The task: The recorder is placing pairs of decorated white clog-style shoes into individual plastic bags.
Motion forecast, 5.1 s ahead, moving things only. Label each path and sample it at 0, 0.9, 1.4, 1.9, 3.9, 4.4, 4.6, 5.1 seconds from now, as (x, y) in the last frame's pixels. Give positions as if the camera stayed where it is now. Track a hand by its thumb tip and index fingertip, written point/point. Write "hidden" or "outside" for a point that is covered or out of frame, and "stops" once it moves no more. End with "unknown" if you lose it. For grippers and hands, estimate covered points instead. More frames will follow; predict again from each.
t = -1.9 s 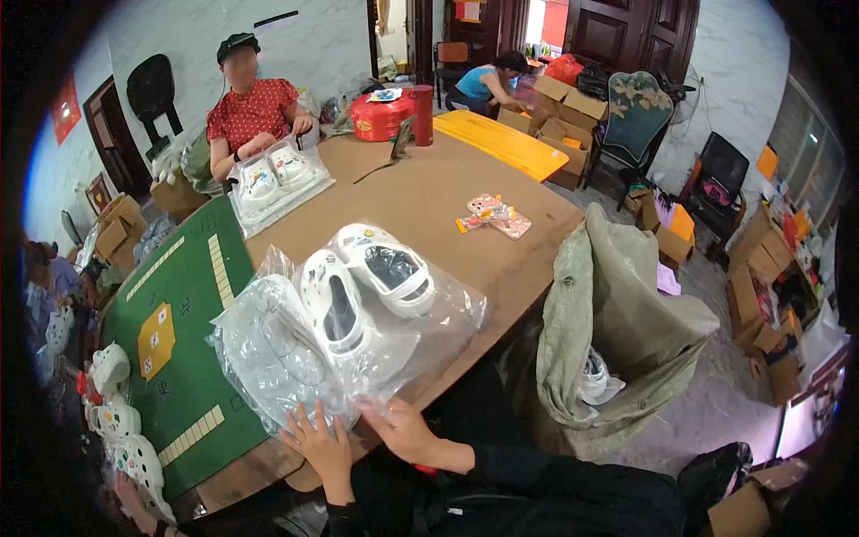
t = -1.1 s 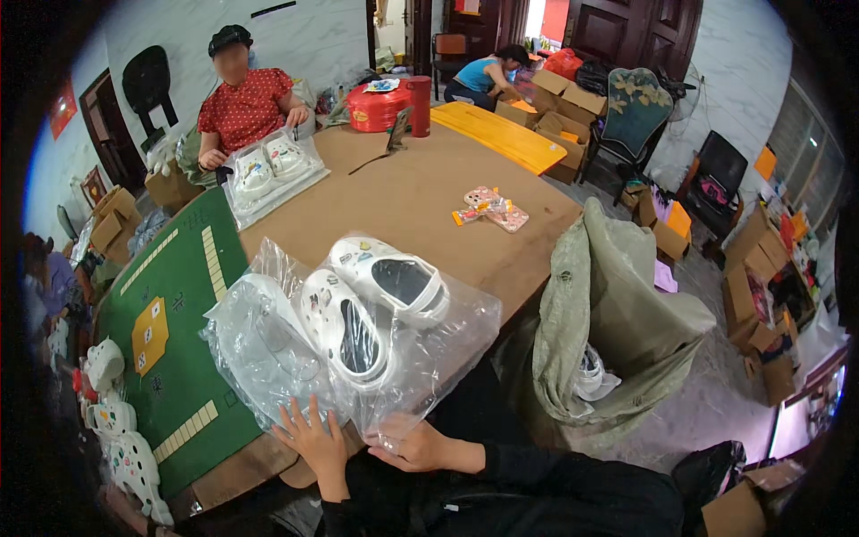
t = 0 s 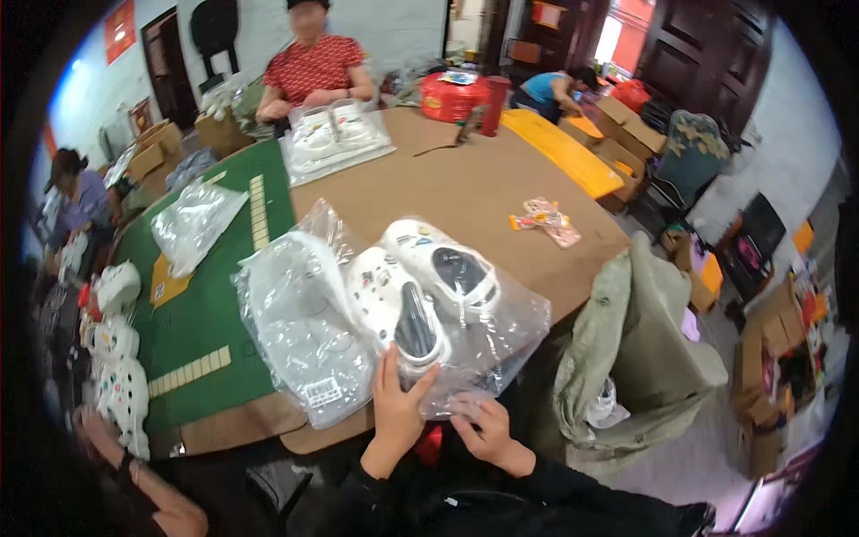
bagged pair of white clogs: (427, 295) (434, 304) (437, 304) (439, 309) (564, 285) (715, 319) (720, 346) (620, 353)
left hand: (421, 391)/(435, 366) (468, 403)/(480, 382) (475, 407)/(486, 391) (398, 370)/(381, 346) (405, 363)/(378, 337) (545, 420)/(568, 386) (565, 439)/(598, 403) (549, 426)/(555, 417)
right hand: (453, 418)/(454, 409) (497, 362)/(465, 360) (499, 346)/(469, 349) (500, 349)/(476, 342) (626, 314)/(611, 288) (664, 377)/(633, 374) (679, 397)/(648, 394) (643, 400)/(619, 381)

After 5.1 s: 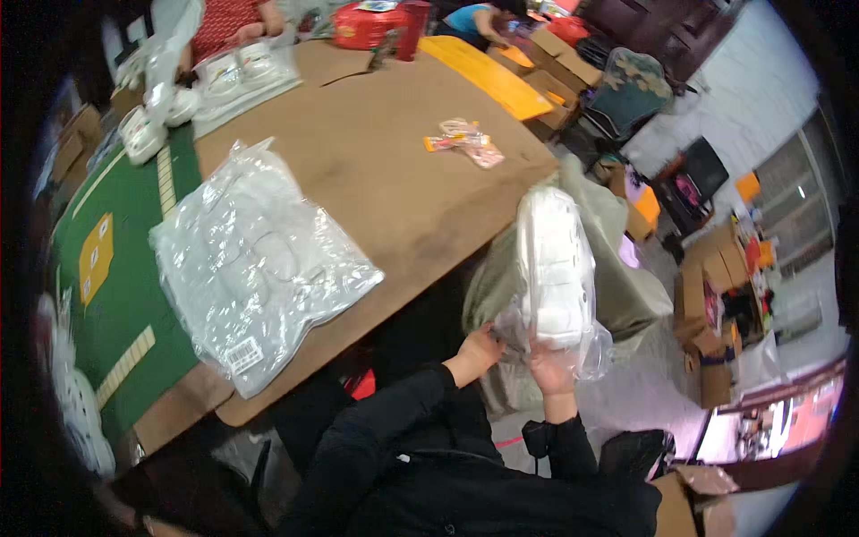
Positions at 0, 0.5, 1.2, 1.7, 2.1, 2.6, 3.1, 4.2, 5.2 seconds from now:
bagged pair of white clogs: (556, 279) (552, 295) (552, 298) (536, 300) (530, 312) (546, 314) stops
clear plastic bag with printed logo: hidden hidden hidden hidden hidden hidden hidden (152, 242) (236, 254)
left hand: (490, 358)/(494, 348) (509, 354)/(502, 351) (514, 353)/(508, 345) (517, 352)/(512, 342) (513, 347)/(510, 341) (493, 351)/(495, 344) (303, 382)/(306, 364) (146, 323)/(139, 305) (209, 317)/(230, 306)
right hand: (586, 329)/(558, 309) (578, 315)/(557, 305) (539, 270)/(527, 262) (515, 262)/(510, 249) (495, 264)/(496, 244) (454, 286)/(462, 256) (288, 349)/(274, 316) (287, 356)/(278, 326) (287, 359)/(286, 333)

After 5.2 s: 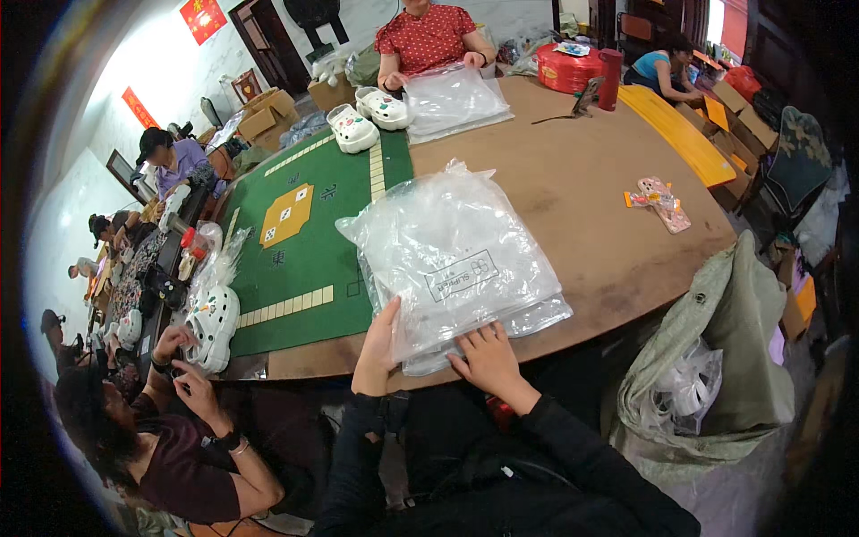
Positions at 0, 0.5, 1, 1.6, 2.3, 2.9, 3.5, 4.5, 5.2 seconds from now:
clear plastic bag with printed logo: (450, 255) (451, 252) (432, 262) (283, 330) (243, 324) (288, 281) (421, 252) (484, 269) (526, 256)
left hand: (397, 299)/(418, 296) (442, 321)/(414, 302) (448, 330)/(427, 308) (459, 332)/(445, 305) (465, 332)/(453, 307) (450, 330)/(434, 300) (434, 341)/(434, 315) (454, 356)/(455, 326) (460, 345)/(459, 313)
right hand: (454, 356)/(462, 335) (456, 355)/(466, 338) (543, 296)/(552, 278) (605, 302)/(618, 274) (430, 239)/(432, 215) (434, 162)/(446, 159) (445, 214)/(449, 193) (459, 246)/(465, 220) (458, 353)/(471, 317)

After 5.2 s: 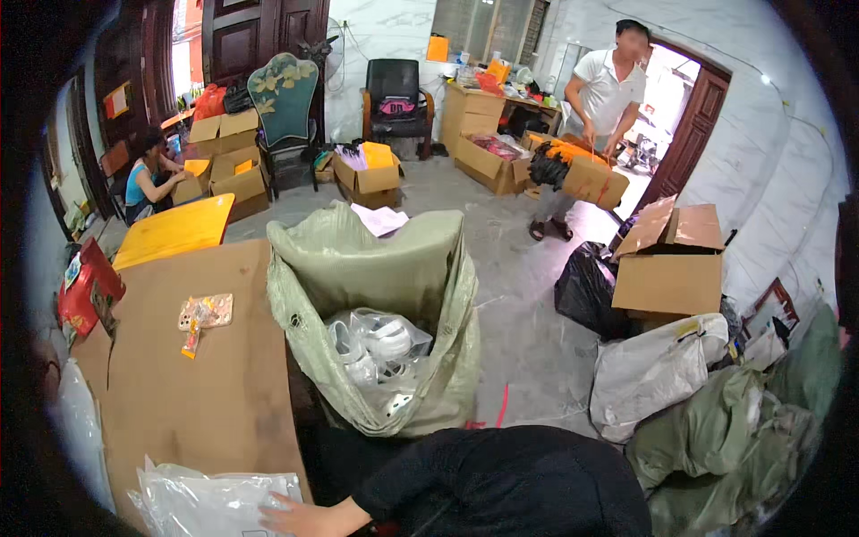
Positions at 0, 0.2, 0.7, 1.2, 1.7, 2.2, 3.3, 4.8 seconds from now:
clear plastic bag with printed logo: (215, 505) (210, 506) (223, 535) outside outside outside outside outside
right hand: outside outside outside outside/(276, 527) (301, 536)/(273, 525) unknown

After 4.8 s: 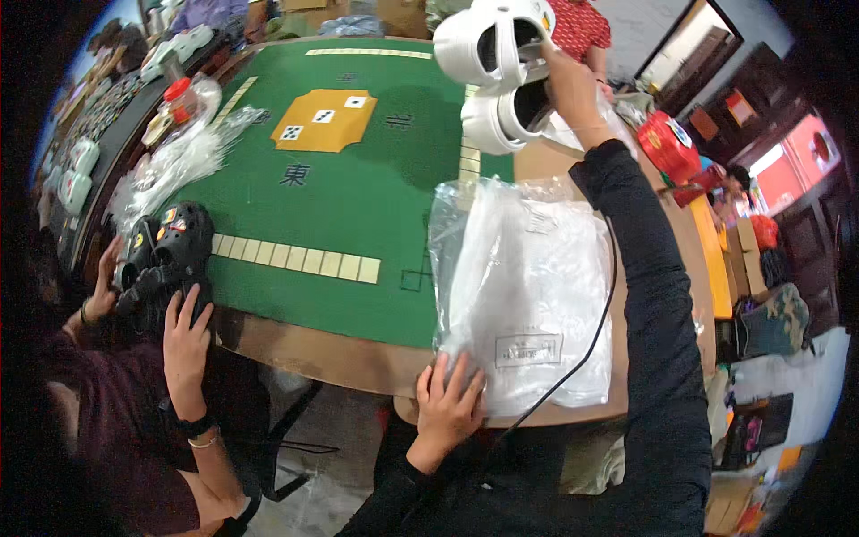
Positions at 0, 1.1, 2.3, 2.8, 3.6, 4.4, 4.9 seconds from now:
clear plastic bag with printed logo: (530, 295) (442, 256) (448, 270) (445, 277) (430, 276) (415, 282) (436, 274)
pair of white clogs with orange and green charms: (499, 74) (604, 303) (589, 296) (601, 370) (497, 384) (498, 342) (491, 322)
left hand: (477, 395)/(481, 374) (352, 366)/(351, 331) (442, 367)/(451, 343) (422, 382)/(435, 359) (433, 395)/(445, 362) (398, 386)/(397, 375) (436, 395)/(447, 377)
right hand: (552, 69)/(540, 47) (651, 310)/(652, 308) (615, 303)/(627, 306) (650, 393)/(648, 375) (566, 392)/(555, 379) (538, 360)/(542, 342) (529, 341)/(533, 333)

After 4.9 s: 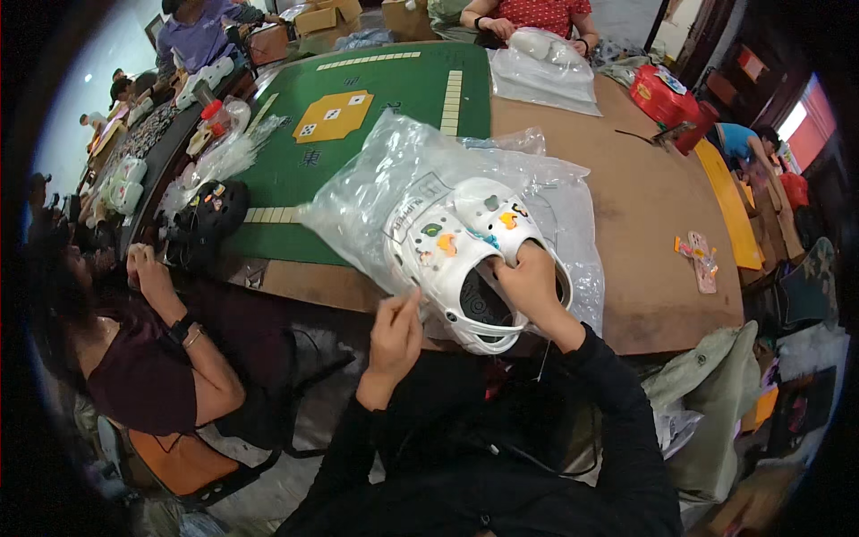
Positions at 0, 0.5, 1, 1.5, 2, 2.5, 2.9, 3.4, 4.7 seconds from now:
clear plastic bag with printed logo: (392, 201) (385, 194) (394, 194) (455, 155) (511, 189) (535, 220) (520, 214) (527, 213) (520, 221)
pair of white clogs with orange and green charms: (472, 262) (470, 272) (466, 276) (491, 270) (530, 263) (539, 274) (533, 269) (529, 281) (517, 267)
left hand: (405, 312)/(406, 288) (405, 281)/(410, 255) (432, 275)/(458, 241) (513, 369)/(553, 344) (470, 279)/(449, 251) (473, 329)/(454, 272) (463, 308)/(450, 275) (462, 309)/(453, 279) (468, 330)/(449, 289)
right hand: (490, 262)/(499, 258) (455, 297)/(465, 286) (444, 328)/(447, 322) (488, 315)/(491, 304) (541, 299)/(546, 295) (525, 270)/(544, 268) (575, 327)/(601, 294) (572, 357)/(589, 281) (540, 364)/(575, 287)

